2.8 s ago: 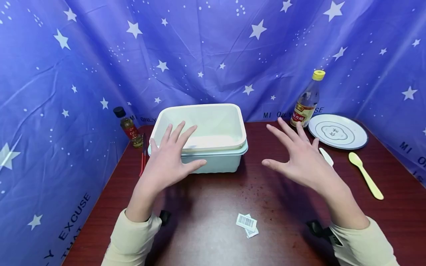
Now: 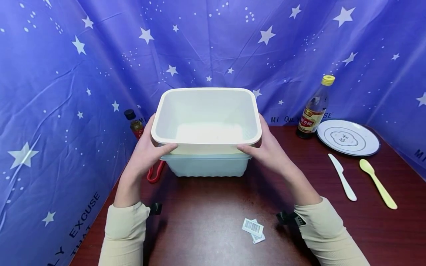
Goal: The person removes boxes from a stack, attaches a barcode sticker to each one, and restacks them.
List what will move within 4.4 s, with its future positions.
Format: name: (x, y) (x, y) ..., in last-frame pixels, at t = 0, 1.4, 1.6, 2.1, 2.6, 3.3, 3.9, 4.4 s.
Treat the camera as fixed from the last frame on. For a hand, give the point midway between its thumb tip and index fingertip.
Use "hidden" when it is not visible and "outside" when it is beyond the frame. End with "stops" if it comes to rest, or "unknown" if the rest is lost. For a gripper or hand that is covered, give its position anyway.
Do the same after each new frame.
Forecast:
white plastic box: (206, 120) (217, 107) (228, 107) (252, 107) (275, 107) (304, 106) (331, 108) (324, 121)
left hand: (172, 127) (171, 121) (181, 120) (203, 117) (222, 117) (246, 117) (267, 118) (273, 127)
right hand: (248, 127) (268, 122) (277, 123) (302, 124) (325, 126) (355, 124) (382, 124) (371, 130)

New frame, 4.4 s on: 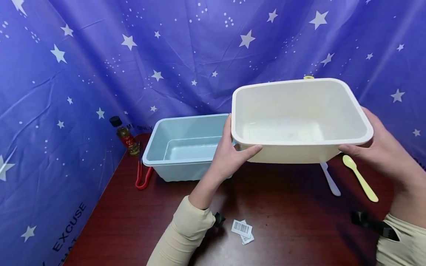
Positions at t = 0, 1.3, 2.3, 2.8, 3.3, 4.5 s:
white plastic box: (299, 120) (289, 141) (285, 144) stops
left hand: (254, 128) (258, 146) (253, 142) (246, 151) (236, 167) (239, 222)
right hand: (345, 127) (331, 143) (343, 131) (337, 126) (286, 154) (250, 214)

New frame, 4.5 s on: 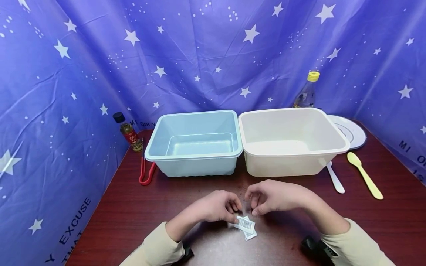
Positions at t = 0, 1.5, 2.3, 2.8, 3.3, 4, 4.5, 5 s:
barcode sticker: (245, 224) (247, 226) (245, 223) (244, 215) (247, 198) (248, 194) (242, 188) (239, 191)
left hand: (242, 219) (240, 228) (243, 227) (240, 220) (240, 200) (242, 199) (240, 190) (244, 191)
right hand: (253, 212) (257, 222) (256, 225) (253, 217) (253, 201) (252, 196) (249, 189) (242, 193)

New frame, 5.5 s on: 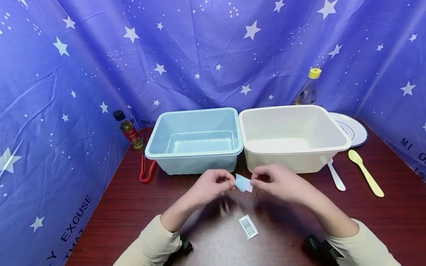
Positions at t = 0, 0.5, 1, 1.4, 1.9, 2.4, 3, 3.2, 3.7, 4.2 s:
barcode sticker: (247, 185) (258, 180) (257, 183) (253, 190) (248, 176) (260, 176) (282, 177) (289, 175) (300, 172) (301, 166)
light blue sticker backing paper: (240, 183) (237, 187) (231, 211) stops
left hand: (238, 186) (233, 190) (237, 196) (244, 189) (243, 181) (254, 181) (276, 181) (283, 179) (296, 179) (298, 176)
right hand: (256, 186) (272, 183) (272, 186) (268, 192) (268, 181) (275, 182) (296, 184) (301, 182) (311, 178) (311, 174)

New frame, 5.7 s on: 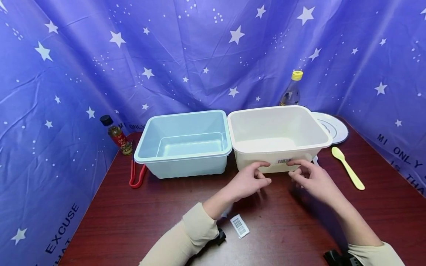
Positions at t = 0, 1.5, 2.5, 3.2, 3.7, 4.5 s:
barcode sticker: (240, 226) (240, 226) (241, 222) (236, 200) (236, 192) (233, 195)
left hand: (275, 173) (230, 193) (233, 216) (232, 206) (230, 198) (235, 199)
right hand: (293, 170) (240, 213) (245, 222) (244, 198) (244, 190) (236, 202)

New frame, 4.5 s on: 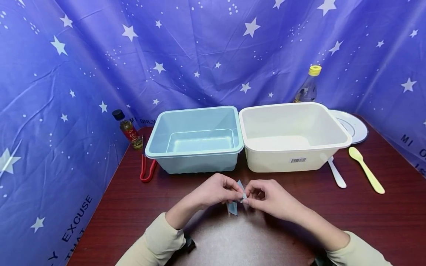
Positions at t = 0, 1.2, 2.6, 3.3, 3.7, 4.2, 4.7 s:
barcode sticker: (244, 195) (253, 188) (251, 179) (240, 177) (226, 177) (208, 172) (198, 167)
light blue sticker backing paper: (240, 187) (229, 197) (232, 202) stops
left hand: (246, 199) (226, 200) (251, 190) (236, 179) (220, 180) (204, 176) (195, 171)
right hand: (247, 202) (266, 192) (252, 188) (253, 179) (237, 180) (218, 177) (210, 173)

